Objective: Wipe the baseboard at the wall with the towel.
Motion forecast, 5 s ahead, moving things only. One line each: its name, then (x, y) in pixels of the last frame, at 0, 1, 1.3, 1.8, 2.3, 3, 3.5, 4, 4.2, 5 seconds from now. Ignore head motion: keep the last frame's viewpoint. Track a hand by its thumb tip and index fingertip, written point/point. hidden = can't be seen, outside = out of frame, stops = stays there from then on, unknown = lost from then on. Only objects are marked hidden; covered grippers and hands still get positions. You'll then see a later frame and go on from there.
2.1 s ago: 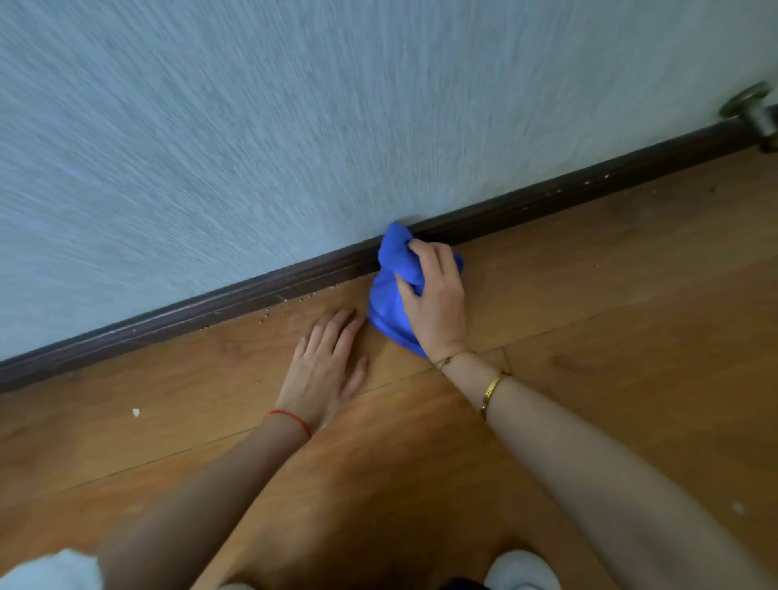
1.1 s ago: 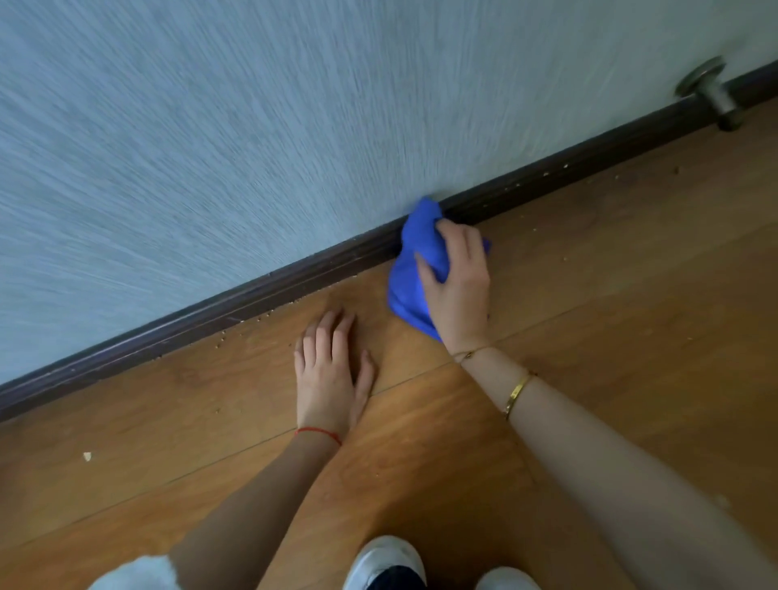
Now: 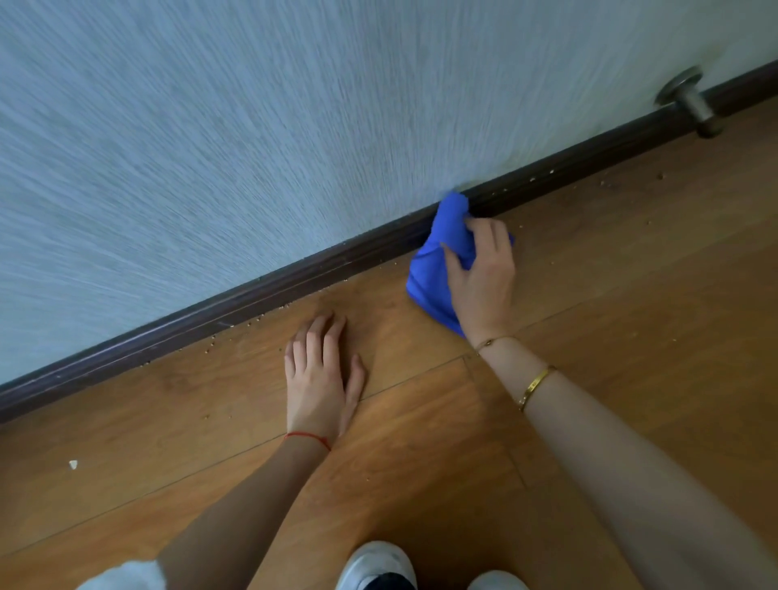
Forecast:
blue towel: (440, 260) (398, 277) (424, 264) (412, 270) (428, 260) (415, 272) (440, 266) (450, 269) (485, 246) (502, 232)
left hand: (355, 357)/(335, 323) (354, 356)/(335, 322) (354, 356)/(336, 323) (354, 356)/(335, 322) (355, 356)/(336, 322) (352, 356)/(335, 322) (353, 356)/(336, 323) (400, 318)/(388, 286) (430, 304)/(419, 271) (432, 303)/(421, 269)
right hand: (450, 246)/(462, 227) (415, 262)/(413, 236) (432, 248)/(443, 226) (420, 249)/(435, 224) (438, 240)/(454, 213) (431, 252)/(439, 220) (457, 246)/(471, 212) (463, 251)/(480, 216) (500, 227)/(524, 198) (526, 205)/(545, 190)

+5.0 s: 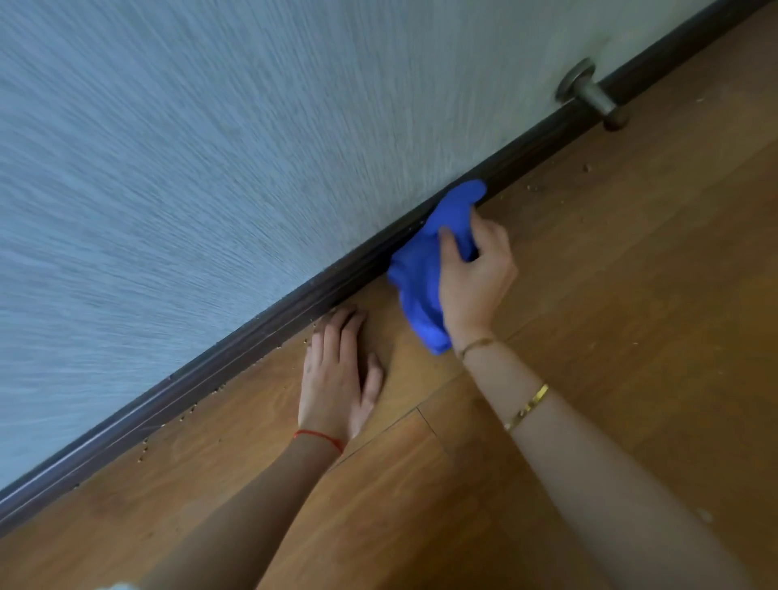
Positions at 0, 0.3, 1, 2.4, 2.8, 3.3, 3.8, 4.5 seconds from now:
blue towel: (429, 264) (404, 296) (444, 251) (432, 263) (426, 275) (436, 267) (444, 261) (415, 276)
left hand: (374, 353)/(356, 317) (373, 355)/(356, 317) (372, 355)/(357, 316) (339, 380)/(321, 341) stops
right hand: (447, 232)/(464, 211) (413, 275)/(422, 241) (459, 225)/(478, 196) (445, 239)/(456, 225) (438, 249)/(447, 233) (448, 240)/(456, 224) (456, 235)/(462, 218) (427, 255)/(432, 236)

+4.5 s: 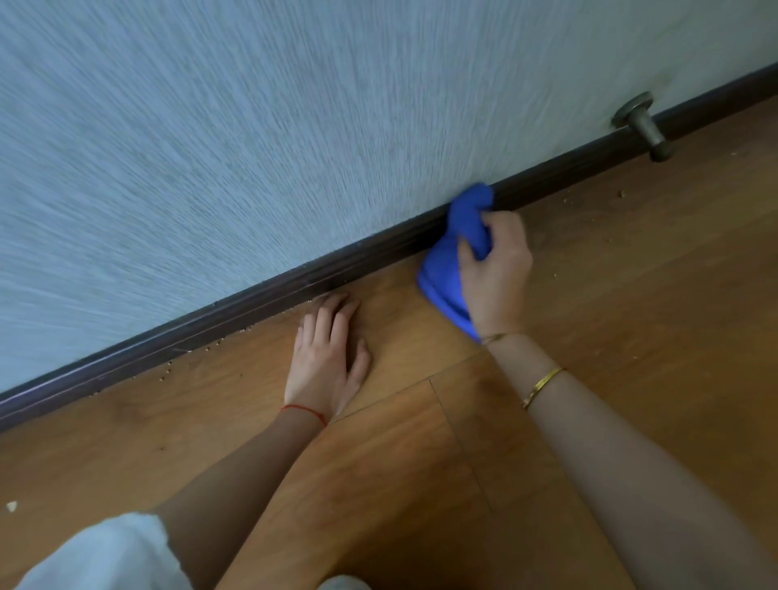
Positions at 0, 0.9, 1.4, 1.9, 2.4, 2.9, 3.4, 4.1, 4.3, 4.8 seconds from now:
blue towel: (452, 259) (486, 278) (591, 257) (566, 222) (586, 222) (552, 234) (550, 235) (550, 237) (569, 228) (566, 227)
left hand: (360, 341)/(349, 305) (386, 332)/(383, 299) (448, 313)/(440, 280) (481, 302)/(462, 266) (499, 305)/(480, 272) (493, 300)/(479, 267) stops
right hand: (467, 241)/(475, 226) (496, 252)/(503, 224) (600, 232)/(611, 199) (572, 202)/(584, 179) (596, 198)/(606, 170) (571, 209)/(568, 186) (569, 210)/(570, 186) (558, 210)/(565, 188) (582, 200)/(591, 177) (579, 202)/(586, 174)

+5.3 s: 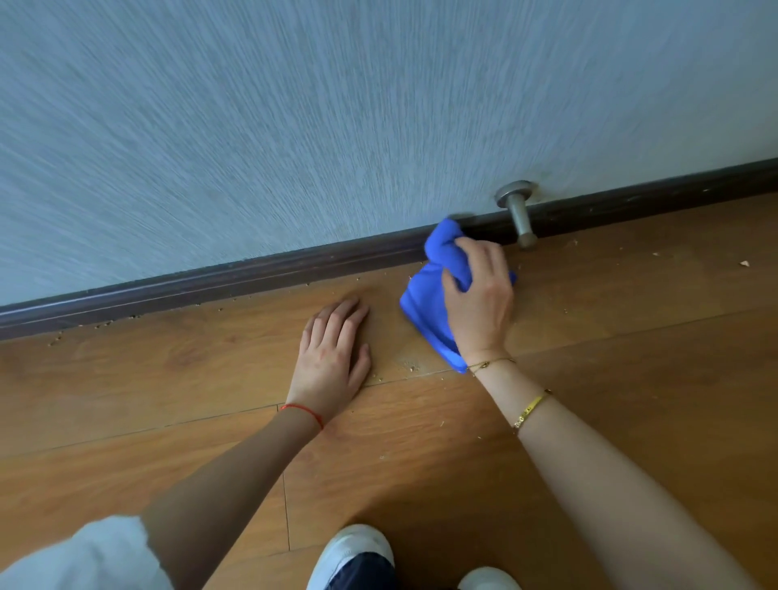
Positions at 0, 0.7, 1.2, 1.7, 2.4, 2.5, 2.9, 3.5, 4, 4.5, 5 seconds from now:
blue towel: (435, 292) (482, 327) (589, 266) (633, 250) (617, 260) (650, 254) (644, 254) (637, 249) (653, 246) (667, 241) (671, 240)
left hand: (362, 344)/(360, 311) (398, 339)/(403, 307) (495, 327)/(501, 292) (509, 314)/(507, 279) (569, 309)/(558, 275) (573, 307)/(561, 275) stops
right hand: (455, 273)/(458, 246) (499, 309)/(498, 282) (602, 254)/(613, 223) (655, 233)/(671, 204) (629, 248)/(633, 220) (674, 239)/(686, 210) (660, 237)/(672, 214) (659, 231)/(675, 204) (676, 231)/(684, 200) (689, 221)/(708, 196) (696, 222)/(713, 196)

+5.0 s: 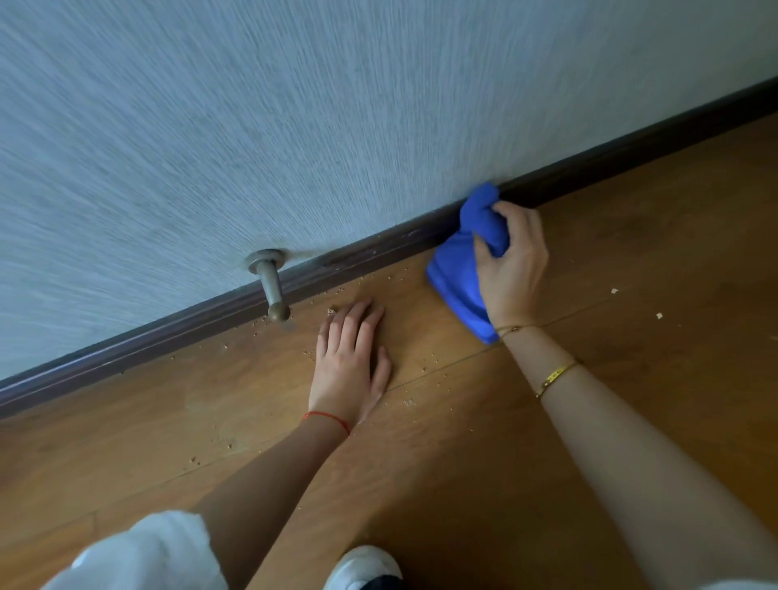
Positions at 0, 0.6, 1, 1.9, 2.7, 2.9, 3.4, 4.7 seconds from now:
blue towel: (466, 262) (468, 257) (506, 243) (491, 254) (497, 251) (532, 226) (534, 226) (581, 207)
left hand: (381, 347)/(375, 308) (381, 348)/(376, 310) (383, 348)/(375, 310) (439, 324)/(425, 281) stops
right hand: (483, 239)/(491, 212) (479, 233)/(492, 207) (518, 217)/(537, 194) (512, 229)/(521, 202) (513, 233)/(521, 206) (555, 208)/(572, 183) (553, 206)/(575, 181) (600, 189)/(622, 163)

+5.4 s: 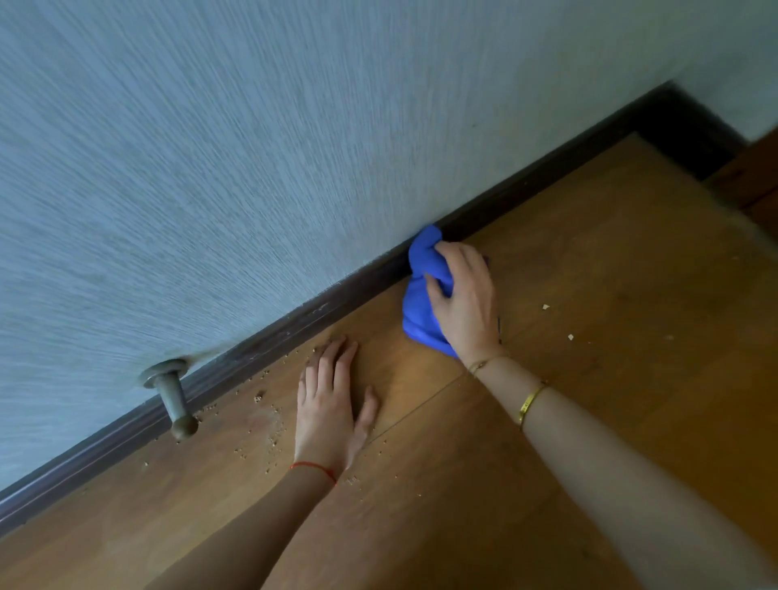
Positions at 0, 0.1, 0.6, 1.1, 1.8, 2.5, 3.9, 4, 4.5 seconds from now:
blue towel: (425, 293) (428, 296) (485, 288) (515, 228) (513, 247) (587, 197) (578, 203) (598, 192) (598, 195)
left hand: (371, 388)/(351, 348) (375, 380)/(359, 342) (429, 345)/(417, 314) (461, 309)/(441, 273) (477, 308)/(442, 286) (505, 290)/(478, 264) (545, 256)/(524, 230) stops
right hand: (436, 278)/(439, 252) (439, 278)/(439, 251) (493, 266)/(488, 235) (524, 213)/(533, 188) (519, 232)/(515, 209) (598, 174)/(606, 155) (590, 182)/(594, 164) (614, 167)/(619, 148) (607, 170)/(612, 154)

